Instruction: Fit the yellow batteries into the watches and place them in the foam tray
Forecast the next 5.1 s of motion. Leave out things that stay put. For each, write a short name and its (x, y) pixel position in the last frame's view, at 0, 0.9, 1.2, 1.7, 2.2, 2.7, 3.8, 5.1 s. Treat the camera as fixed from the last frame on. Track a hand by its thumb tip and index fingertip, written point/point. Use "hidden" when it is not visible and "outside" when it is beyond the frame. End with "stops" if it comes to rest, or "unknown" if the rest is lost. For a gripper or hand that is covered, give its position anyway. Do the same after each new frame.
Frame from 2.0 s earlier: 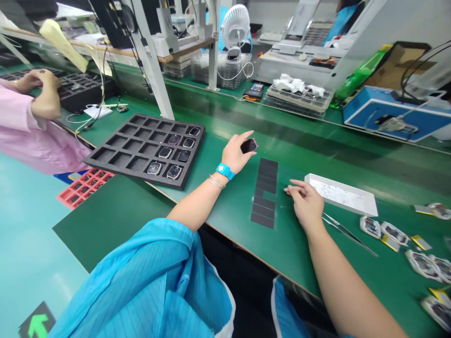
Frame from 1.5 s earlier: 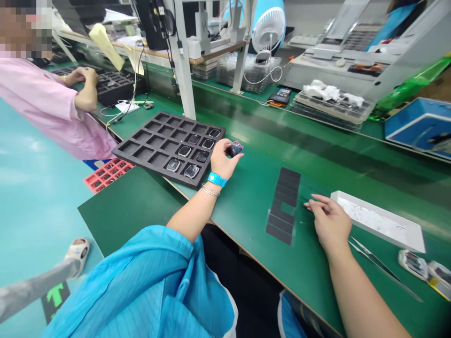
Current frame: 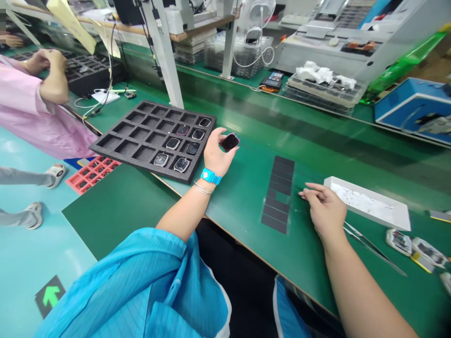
purple smartwatch with wired battery: (229, 142) (230, 143) (230, 143) (230, 144) (231, 143) (228, 142) (189, 105) (190, 117)
silver smartwatch with wired battery: (441, 204) (441, 204) (441, 204) (441, 204) (441, 204) (441, 204) (441, 204) (403, 190)
left hand: (235, 148)/(225, 131) (240, 148)/(226, 131) (240, 148)/(226, 130) (238, 149)/(226, 130) (241, 148)/(226, 131) (237, 146)/(222, 128) (196, 112)/(184, 96) (281, 177)/(285, 168)
right hand: (303, 190)/(304, 185) (304, 189)/(304, 185) (305, 189)/(306, 185) (303, 189)/(304, 185) (302, 189)/(302, 185) (302, 189)/(300, 185) (299, 190)/(294, 186) (395, 168)/(424, 178)

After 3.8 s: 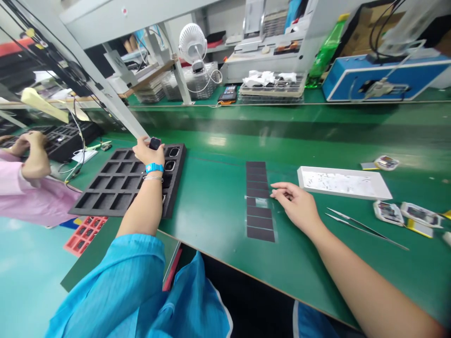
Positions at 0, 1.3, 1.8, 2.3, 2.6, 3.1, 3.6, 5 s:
purple smartwatch with wired battery: (154, 144) (160, 152) stops
silver smartwatch with wired battery: (385, 162) (368, 161) (348, 161) (301, 179) (268, 192) stops
left hand: (163, 147)/(148, 138) (255, 183)/(256, 173) (253, 175)/(257, 172) (278, 194)/(279, 176) (276, 195)/(278, 179) (277, 206)/(271, 183) (278, 208)/(268, 184) (273, 209)/(271, 185)
right hand: (274, 192)/(270, 188) (353, 142)/(379, 145) (325, 137)/(333, 143) unknown

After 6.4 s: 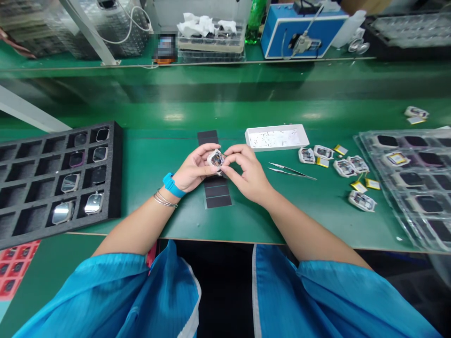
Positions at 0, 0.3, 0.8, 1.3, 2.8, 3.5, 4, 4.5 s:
silver smartwatch with wired battery: (216, 160) (214, 158) (217, 163) (218, 161) (220, 176) (196, 154) (199, 159) (199, 159)
left hand: (220, 170)/(217, 148) (216, 166)/(211, 143) (221, 173)/(213, 148) (221, 170)/(213, 149) (218, 178)/(228, 166) (200, 150)/(200, 147) (203, 156)/(203, 153) (203, 156)/(204, 153)
right hand: (224, 165)/(226, 167) (281, 125)/(284, 123) (229, 162)/(229, 163) (228, 162)/(226, 166) (228, 165)/(221, 162) (213, 170)/(210, 172) stops

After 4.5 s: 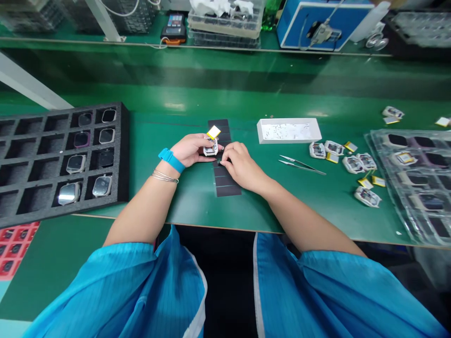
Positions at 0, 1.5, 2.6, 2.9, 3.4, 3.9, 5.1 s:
silver smartwatch with wired battery: (211, 147) (224, 158) (226, 155) (230, 154) (229, 153) (228, 146) (214, 134)
left hand: (215, 144)/(216, 141) (227, 156)/(228, 153) (232, 154)/(228, 149) (232, 158)/(234, 150) (226, 151)/(234, 147) (232, 149)/(231, 137) (220, 142)/(211, 125)
right hand: (223, 160)/(222, 163) (227, 160)/(234, 155) (228, 149)/(234, 140) (232, 145)/(235, 146) (230, 150)/(226, 155) (227, 154)/(226, 133) (243, 133)/(240, 132)

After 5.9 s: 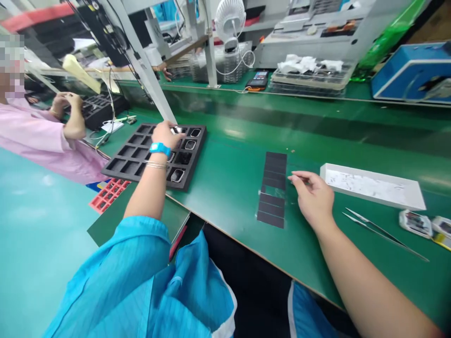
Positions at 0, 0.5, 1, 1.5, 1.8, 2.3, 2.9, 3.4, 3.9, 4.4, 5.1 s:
purple smartwatch with wired battery: (182, 130) (182, 130) (207, 129) (247, 128) (289, 168) (289, 171) (284, 174) (279, 165) stops
silver smartwatch with wired battery: (176, 131) (173, 134) (171, 137) (168, 140) stops
left hand: (184, 136)/(175, 129) (169, 139)/(162, 139) unknown
right hand: (292, 174)/(290, 173) (296, 174)/(292, 174) (297, 173)/(291, 173) (297, 175)/(292, 173) (292, 175)/(291, 172) (289, 179)/(288, 172) (295, 181)/(291, 174) (282, 195)/(275, 190) (276, 205)/(273, 197) stops

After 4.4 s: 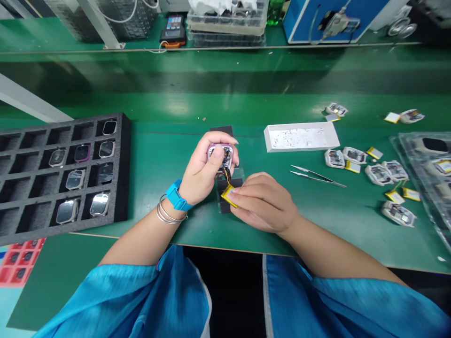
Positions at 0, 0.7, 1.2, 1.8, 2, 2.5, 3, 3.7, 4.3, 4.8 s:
purple smartwatch with wired battery: (221, 157) (220, 159) (231, 170) (234, 172) (234, 172) (236, 171) (231, 160) (230, 161) (219, 145) (197, 139)
left hand: (227, 147)/(232, 144) (211, 144)/(227, 143) (218, 136)/(244, 159) (220, 135)/(249, 162) (227, 136)/(249, 162) (249, 174)/(248, 162) (230, 155)/(240, 149) (250, 167)/(253, 145) (233, 146)/(233, 133) (211, 146)/(203, 127)
right hand: (231, 203)/(225, 203) (231, 204)/(227, 203) (251, 173)/(244, 163) (253, 162)/(244, 152) (253, 161)/(244, 151) (250, 159)/(245, 148) (235, 165)/(229, 166) (226, 171)/(224, 142) (242, 149)/(245, 135) (242, 154)/(239, 142)

